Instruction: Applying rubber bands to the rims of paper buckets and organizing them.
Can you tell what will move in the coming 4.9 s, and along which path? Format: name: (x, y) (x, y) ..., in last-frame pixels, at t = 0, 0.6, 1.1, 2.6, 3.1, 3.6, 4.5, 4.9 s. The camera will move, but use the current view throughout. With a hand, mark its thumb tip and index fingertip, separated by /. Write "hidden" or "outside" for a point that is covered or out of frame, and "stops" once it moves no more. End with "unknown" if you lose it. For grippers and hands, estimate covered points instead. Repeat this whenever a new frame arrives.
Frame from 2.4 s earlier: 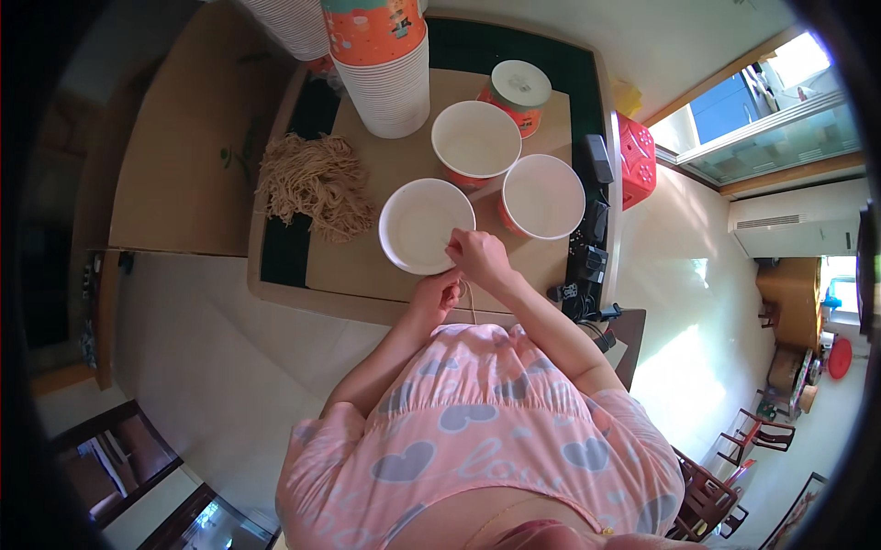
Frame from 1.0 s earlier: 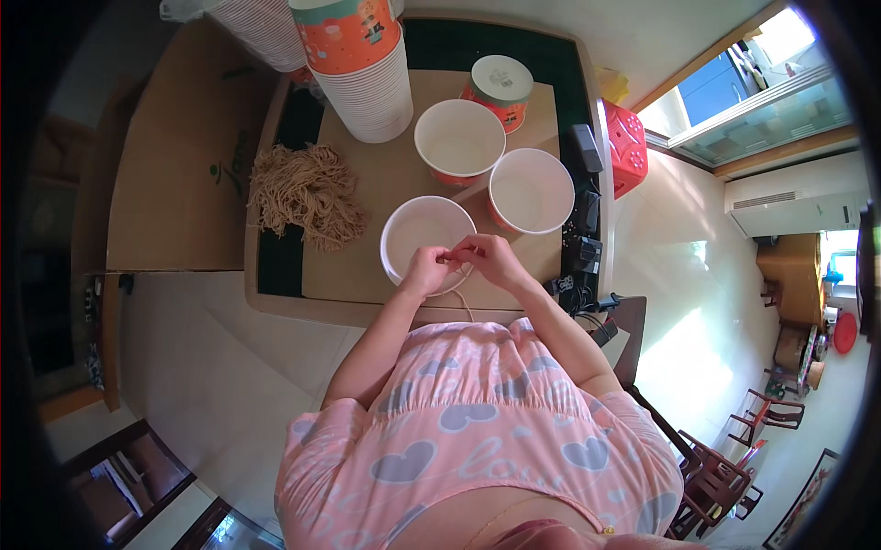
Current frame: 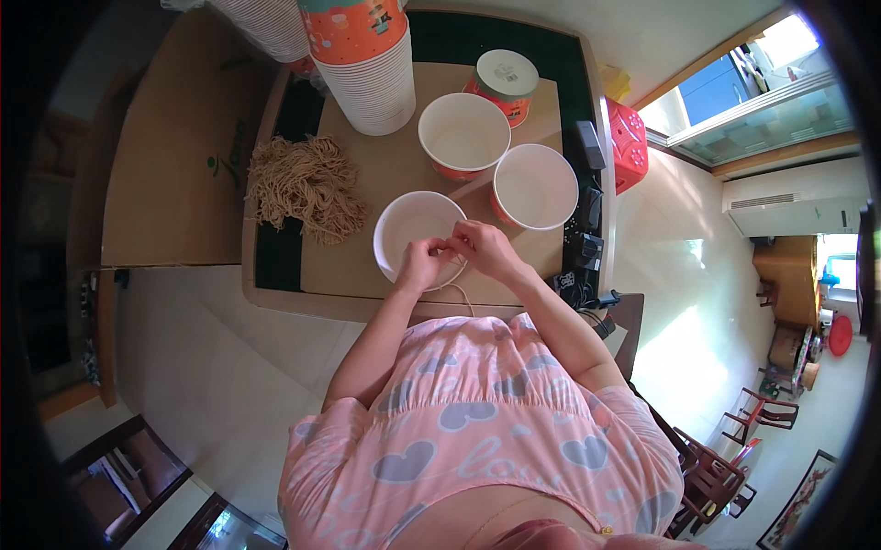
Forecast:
piece of tan twine: (458, 287) (457, 288) (454, 290) (445, 291) (442, 290) (439, 288) (441, 259) (440, 260)
left hand: (453, 251)/(449, 249) (448, 255)/(443, 255) (446, 263)/(450, 257) (444, 246)/(450, 245) (444, 246)/(449, 244) (433, 251)/(435, 248) (432, 260)/(432, 260) (432, 260)/(433, 260)
right hand: (455, 245)/(459, 241) (454, 244)/(456, 239) (456, 247)/(457, 244) (459, 251)/(457, 242) (456, 249)/(457, 245) (449, 261)/(450, 243) (452, 262)/(454, 255) (452, 262)/(452, 258)

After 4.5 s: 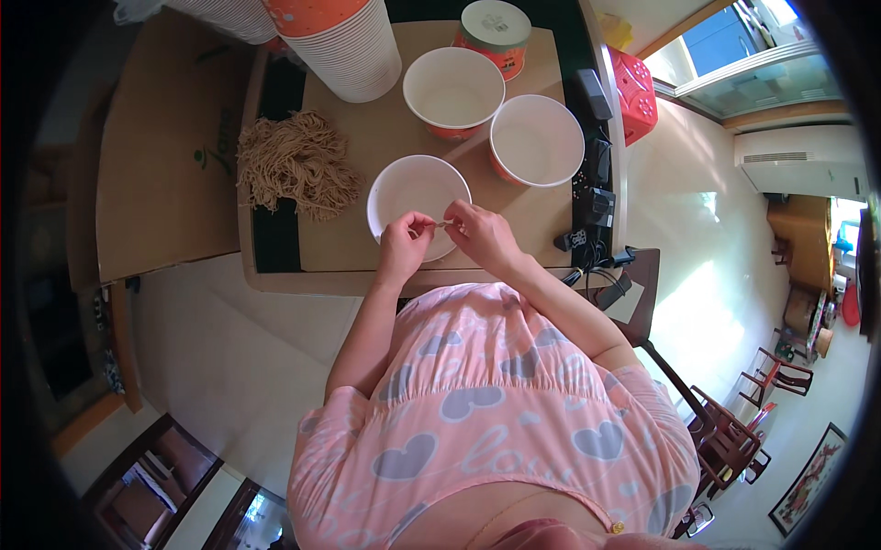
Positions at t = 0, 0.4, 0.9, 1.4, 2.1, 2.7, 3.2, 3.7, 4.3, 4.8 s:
orange paper bucket: (418, 208) (419, 213) (425, 239) (426, 240) (424, 239) (419, 236) (422, 232) (419, 230) (441, 217) (443, 212)
piece of tan twine: (440, 224) (439, 225) (442, 227) (439, 230) (440, 228) (443, 223) (466, 244) (463, 233) (370, 193) (459, 262)
left hand: (431, 226)/(431, 226) (432, 226)/(433, 225) (438, 233)/(437, 226) (435, 229)/(439, 231) (434, 224)/(436, 228) (438, 221)/(437, 226) (457, 259)/(454, 261) (454, 251)/(456, 254) (340, 213)/(351, 217) (432, 251)/(436, 254)
right hand: (453, 227)/(454, 219) (452, 227)/(452, 223) (453, 229)/(451, 225) (450, 233)/(450, 230) (451, 230)/(450, 224) (451, 230)/(452, 223) (473, 234)/(472, 228) (468, 226)/(472, 208) (423, 170)/(412, 166) (490, 252)/(478, 251)

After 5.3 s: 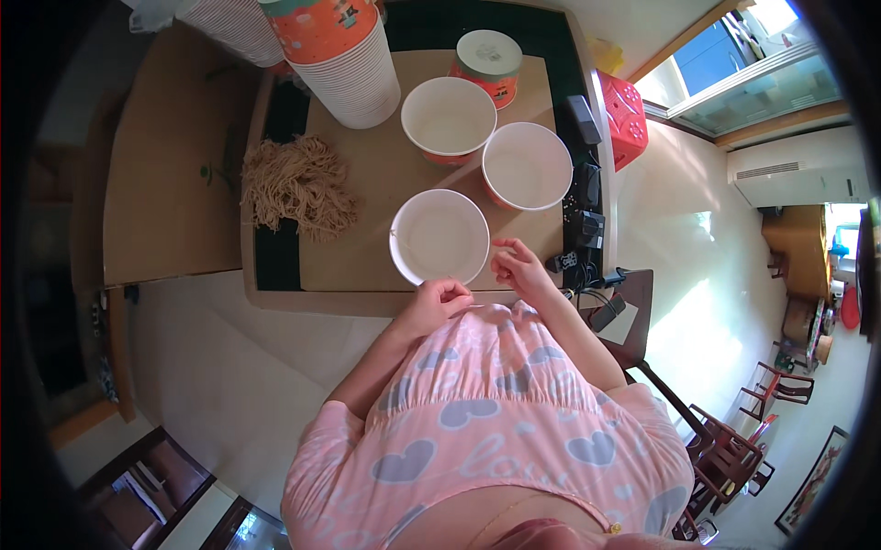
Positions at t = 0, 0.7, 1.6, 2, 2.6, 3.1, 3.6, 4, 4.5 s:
orange paper bucket: (439, 238) (428, 227) (423, 228) (425, 238) (425, 243) (424, 237) stops
piece of tan twine: (475, 304) (475, 275) (398, 239) (395, 255) (396, 252) (448, 244) (457, 237) (458, 240) (447, 251)
left hand: (469, 300)/(469, 301) (462, 261)/(460, 255) (451, 256)/(453, 243) (459, 258)/(464, 250) (444, 247)/(444, 246) (451, 244)/(449, 238) (460, 250)/(460, 249) (458, 252)/(458, 251) (447, 268)/(446, 264)
right hand: (499, 252)/(495, 245) (505, 257)/(503, 258) (463, 251)/(463, 249) (471, 257)/(472, 256) (460, 268)/(452, 259) (453, 249)/(456, 245) (467, 231)/(462, 217) (465, 234)/(464, 230) (459, 238)/(462, 234)

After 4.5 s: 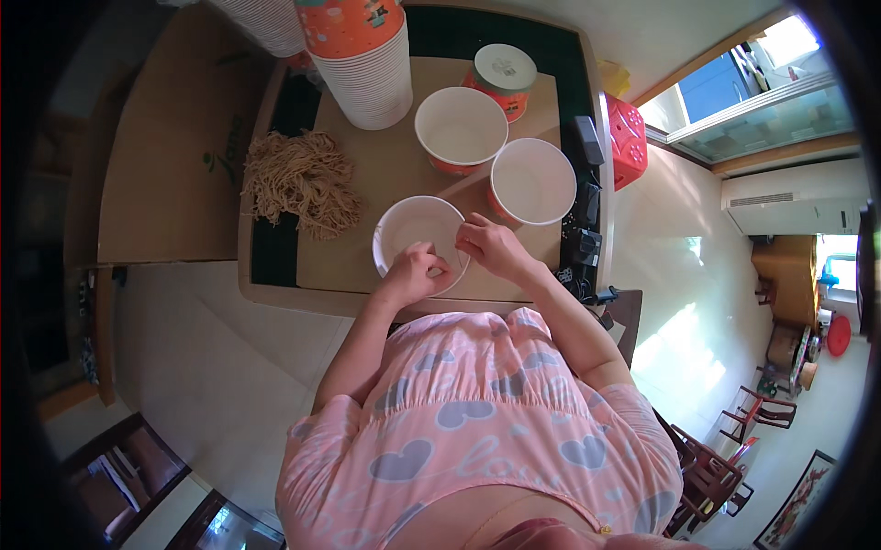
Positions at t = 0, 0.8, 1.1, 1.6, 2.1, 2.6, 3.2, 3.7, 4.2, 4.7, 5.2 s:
orange paper bucket: (421, 245) (430, 242) (427, 242) (427, 243) (425, 242) (424, 242) (422, 244) (421, 257) (424, 268) stops
left hand: (447, 275)/(446, 271) (456, 254)/(457, 261) (452, 248)/(457, 258) (452, 255)/(454, 256) (449, 254)/(452, 251) (449, 259)/(448, 257) (434, 266)/(434, 266) stops
right hand: (462, 247)/(465, 243) (469, 256)/(469, 253) (468, 258)/(465, 250) (473, 260)/(465, 246) (464, 259)/(465, 255) (461, 260)/(463, 253) (453, 266)/(456, 262) stops

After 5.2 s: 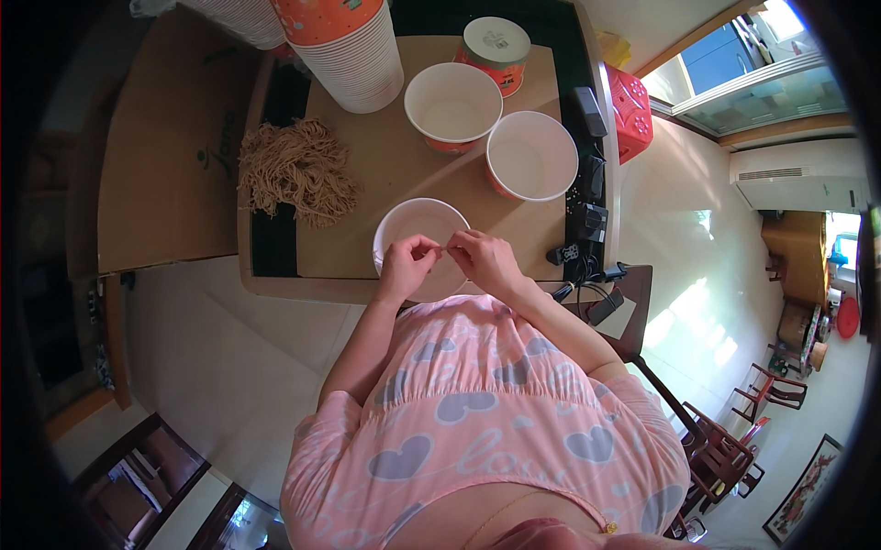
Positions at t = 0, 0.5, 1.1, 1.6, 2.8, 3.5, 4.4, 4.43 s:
orange paper bucket: (423, 249) (422, 248) (423, 247) (424, 248) (422, 251) (444, 256) (454, 245) (452, 236)
piece of tan twine: (443, 249) (442, 247) (446, 247) (446, 249) (462, 263) (477, 269) hidden hidden
left hand: (437, 250)/(438, 251) (435, 249)/(433, 251) (445, 249)/(443, 247) (443, 249)/(442, 246) (454, 267)/(454, 267) (461, 290)/(461, 285) (404, 261)/(412, 264) (402, 256)/(409, 256)
right hand: (455, 251)/(456, 249) (454, 251)/(456, 249) (456, 251)/(458, 249) (460, 249)/(460, 245) (471, 266)/(470, 261) (485, 243)/(484, 235) (477, 248)/(468, 248) (479, 246)/(470, 246)

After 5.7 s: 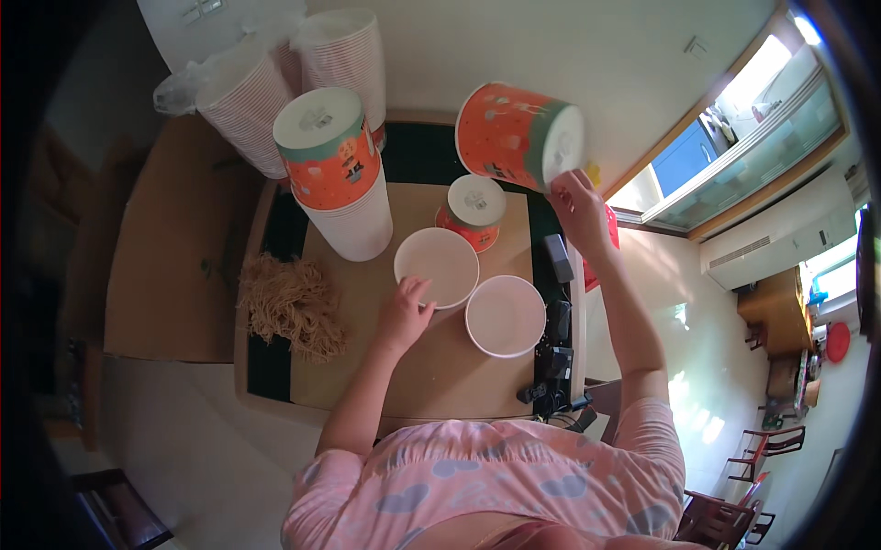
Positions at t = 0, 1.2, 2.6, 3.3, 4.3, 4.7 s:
orange paper bucket: (519, 136) (480, 201) (473, 215) stops
orange paper bucket: (436, 269) (429, 311) (426, 314) (426, 314) (413, 354) (405, 359)
piece of tan twine: hidden hidden (311, 356) (394, 368) (438, 376) (418, 368)
left hand: (429, 300)/(426, 284) (428, 360)/(428, 349) (319, 356)/(321, 361) (396, 420)/(394, 419) (407, 357)/(405, 351) (412, 375)/(413, 358)
right hand: (552, 198)/(558, 195) (471, 151)/(484, 168) (466, 377)/(459, 372) (408, 371)/(405, 384) (448, 371)/(447, 368) (427, 364)/(429, 359)

